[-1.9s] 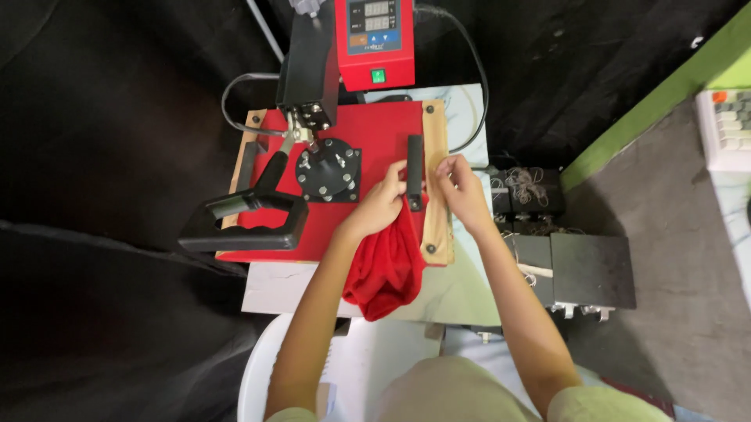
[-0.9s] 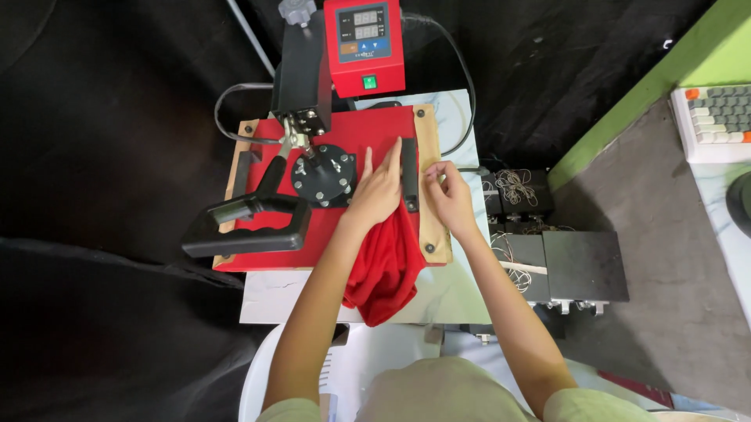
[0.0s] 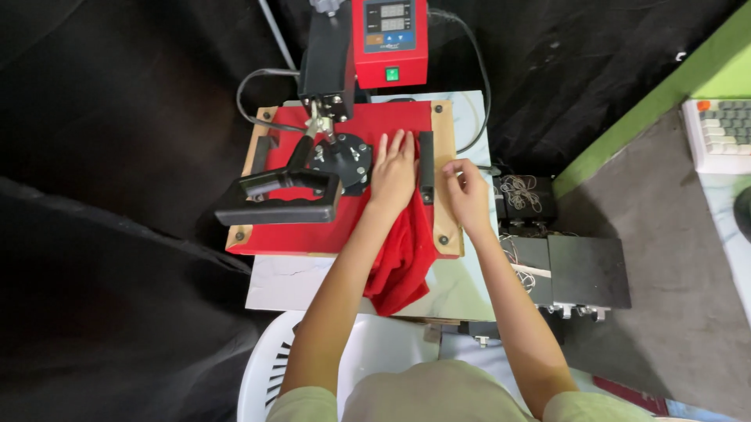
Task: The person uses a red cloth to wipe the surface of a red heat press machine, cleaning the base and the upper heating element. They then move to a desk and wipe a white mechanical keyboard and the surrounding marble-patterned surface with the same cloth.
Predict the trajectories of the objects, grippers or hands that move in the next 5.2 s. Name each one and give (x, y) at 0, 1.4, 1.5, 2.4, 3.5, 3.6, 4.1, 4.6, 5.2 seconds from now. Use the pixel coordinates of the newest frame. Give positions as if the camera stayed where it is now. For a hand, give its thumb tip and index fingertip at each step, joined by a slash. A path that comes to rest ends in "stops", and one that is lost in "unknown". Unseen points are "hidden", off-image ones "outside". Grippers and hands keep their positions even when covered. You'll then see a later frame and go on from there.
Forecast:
red cloth: (402, 252) (390, 237) (390, 238) (389, 225) (408, 209) (407, 206) (398, 206) (420, 195) (445, 177)
left hand: (419, 159)/(407, 134) (346, 185)/(350, 171) (346, 185)/(350, 170) (339, 179)/(331, 162) (342, 149)/(306, 130) (342, 149)/(303, 131) (310, 141)/(291, 125) (288, 145)/(283, 125) (284, 101)/(275, 88)
right hand: (449, 173)/(447, 170) (373, 164)/(391, 149) (372, 175)/(386, 158) (387, 135)/(398, 124) (328, 125)/(304, 107) (326, 121)/(302, 109) (381, 142)/(367, 123) (340, 210)/(331, 188) (332, 113)/(333, 90)

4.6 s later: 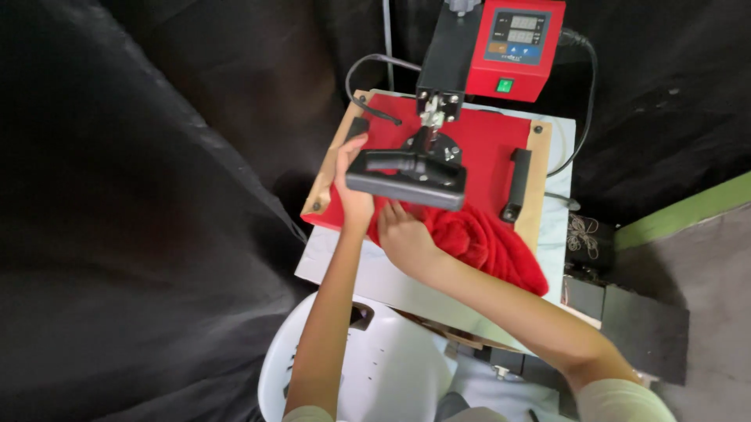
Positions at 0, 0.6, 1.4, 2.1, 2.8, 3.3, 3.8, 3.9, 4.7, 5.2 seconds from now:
red cloth: (475, 240) (496, 224) (425, 213) (433, 257) (429, 218) (421, 207) (420, 205) (418, 204) (413, 204) (410, 205)
short looped black cable: (350, 75) (350, 75) (409, 39) (432, 78) (390, 46) stops
left hand: (362, 161)/(363, 141) (364, 116)/(359, 102) (408, 61)/(418, 58) (447, 108)/(424, 130) (377, 131)/(374, 113) (367, 116)/(376, 115) (368, 116)/(385, 117) (369, 116)/(385, 113) (357, 129)/(380, 118) (361, 126)/(379, 119)
right hand: (391, 234)/(388, 211) (401, 134)/(407, 112) (416, 130)/(419, 129) (406, 141)/(404, 122) (425, 138)/(385, 129) (412, 120)/(401, 108) (399, 109)/(405, 111) (395, 106)/(401, 112) (399, 108)/(403, 101) (394, 106)/(399, 107)

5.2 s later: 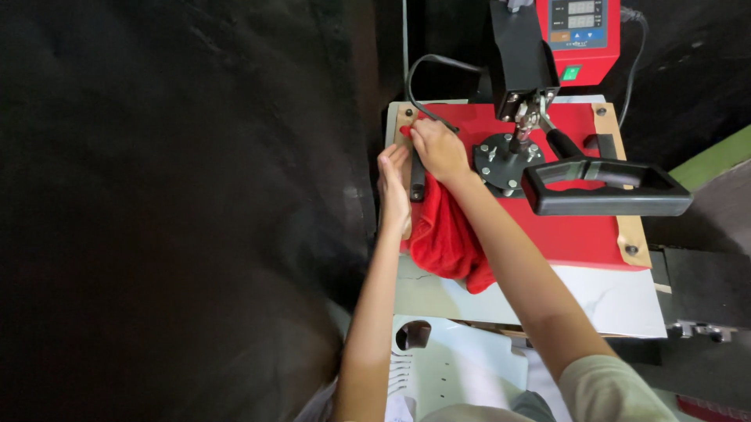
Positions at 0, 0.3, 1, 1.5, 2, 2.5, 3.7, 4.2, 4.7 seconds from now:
red cloth: (447, 232) (447, 233) (441, 260) (448, 262) (438, 241) (437, 240) (563, 239) (563, 255) (558, 265)
left hand: (381, 158)/(395, 144) (378, 159)/(394, 144) (373, 158)/(390, 143) (375, 152)/(396, 139) (374, 147)/(397, 136) (399, 144)/(400, 128) (583, 190)/(572, 166) (538, 185)/(531, 168) (522, 194)/(523, 179)
right hand: (413, 130)/(417, 130) (413, 127)/(415, 123) (421, 216)/(410, 186) (421, 208)/(416, 196) (410, 172)/(410, 145) (414, 179)/(423, 155) (549, 127)/(552, 126) (554, 181)/(559, 157) (551, 185)/(550, 157)

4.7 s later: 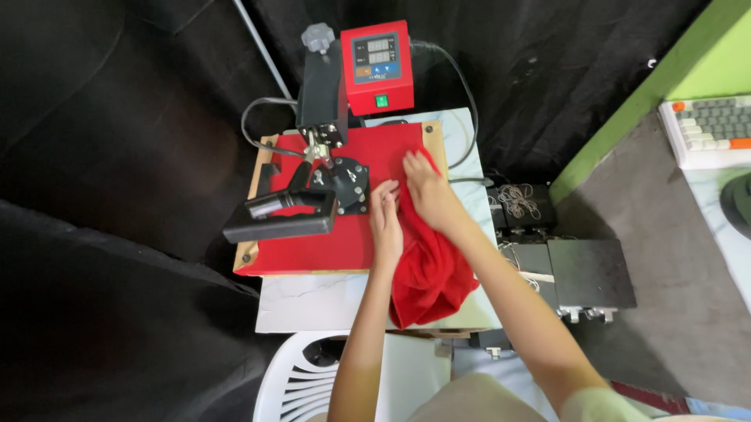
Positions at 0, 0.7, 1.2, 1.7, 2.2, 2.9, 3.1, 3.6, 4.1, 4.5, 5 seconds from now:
red cloth: (428, 256) (441, 265) (433, 272) (434, 243) (414, 251) (393, 53) (388, 80) (394, 108) (410, 97) (408, 86) (414, 94)
left hand: (387, 195)/(391, 182) (386, 192)/(392, 181) (400, 196)/(403, 189) (429, 221)/(417, 196) (392, 213)/(392, 192) (383, 142)/(387, 128) (371, 110)/(371, 96) (372, 88)/(352, 66) (388, 90)/(373, 66) (402, 94)/(379, 71) (395, 96)/(379, 73)
right hand: (412, 183)/(407, 159) (417, 249)/(420, 223) (421, 232)/(420, 223) (442, 150)/(451, 142) (406, 258)/(411, 200) (363, 43)/outside (347, 81)/(349, 35) (332, 54)/(347, 56) (382, 122)/(375, 87) (367, 103)/(362, 67) (390, 113)/(378, 87)

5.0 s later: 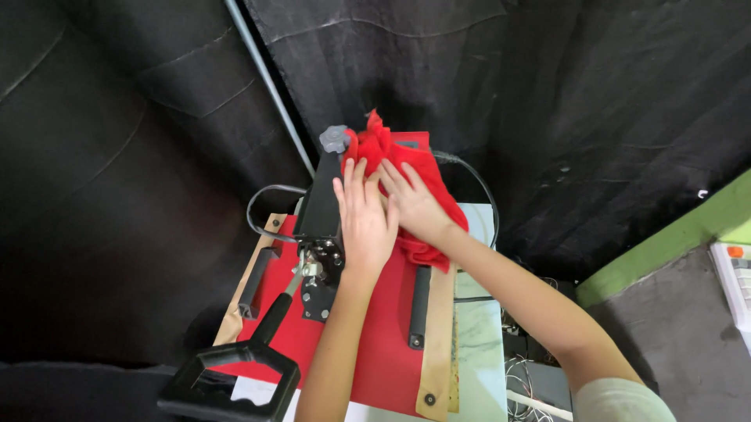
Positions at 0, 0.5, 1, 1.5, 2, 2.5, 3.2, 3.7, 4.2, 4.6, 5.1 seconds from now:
red cloth: (417, 188) (414, 183) (423, 198) (420, 188) (436, 182) (487, 163) (427, 176) (438, 189) (439, 180) (448, 187) (438, 189)
long black power cord: (490, 199) (490, 199) (490, 199) (490, 199) (490, 199) (490, 199) (490, 199) (490, 199) (490, 199) (464, 225) (470, 227)
left hand: (392, 197)/(377, 173) (415, 177)/(400, 147) (416, 149)/(415, 125) (384, 144)/(378, 125) (394, 143)/(386, 124) (393, 144)/(387, 127) (404, 151)/(395, 131) stops
right hand: (390, 203)/(380, 177) (410, 177)/(412, 139) (422, 201)/(415, 211) (411, 132)/(424, 144) (427, 160)/(423, 136) (523, 145)/(506, 131) (419, 161)/(425, 156) (424, 151)/(416, 159) (446, 163)/(439, 154) (457, 165)/(449, 158) (416, 165)/(417, 155)

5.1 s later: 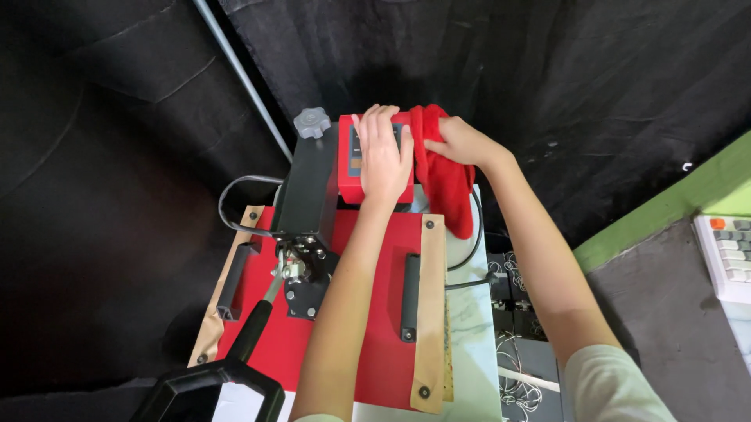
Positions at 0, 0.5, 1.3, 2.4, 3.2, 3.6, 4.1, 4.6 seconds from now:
red cloth: (444, 170) (440, 170) (473, 242) (480, 259) (471, 156) (437, 114) (455, 174) (441, 176)
long black power cord: (479, 209) (478, 228) (466, 190) (521, 185) (504, 188) stops
left hand: (407, 127)/(396, 108) (401, 129)/(390, 109) (440, 172)/(447, 159) (529, 208)/(520, 206) (438, 173)/(440, 161) (402, 143)/(393, 115) (402, 139)/(397, 116) (405, 138)/(400, 116)
right hand: (420, 144)/(421, 133) (432, 152)/(431, 142) (487, 245)/(483, 235) (471, 268)/(470, 258) (450, 149)/(436, 151) (402, 110)/(414, 126) (424, 186)/(420, 181) (435, 143)/(417, 143)

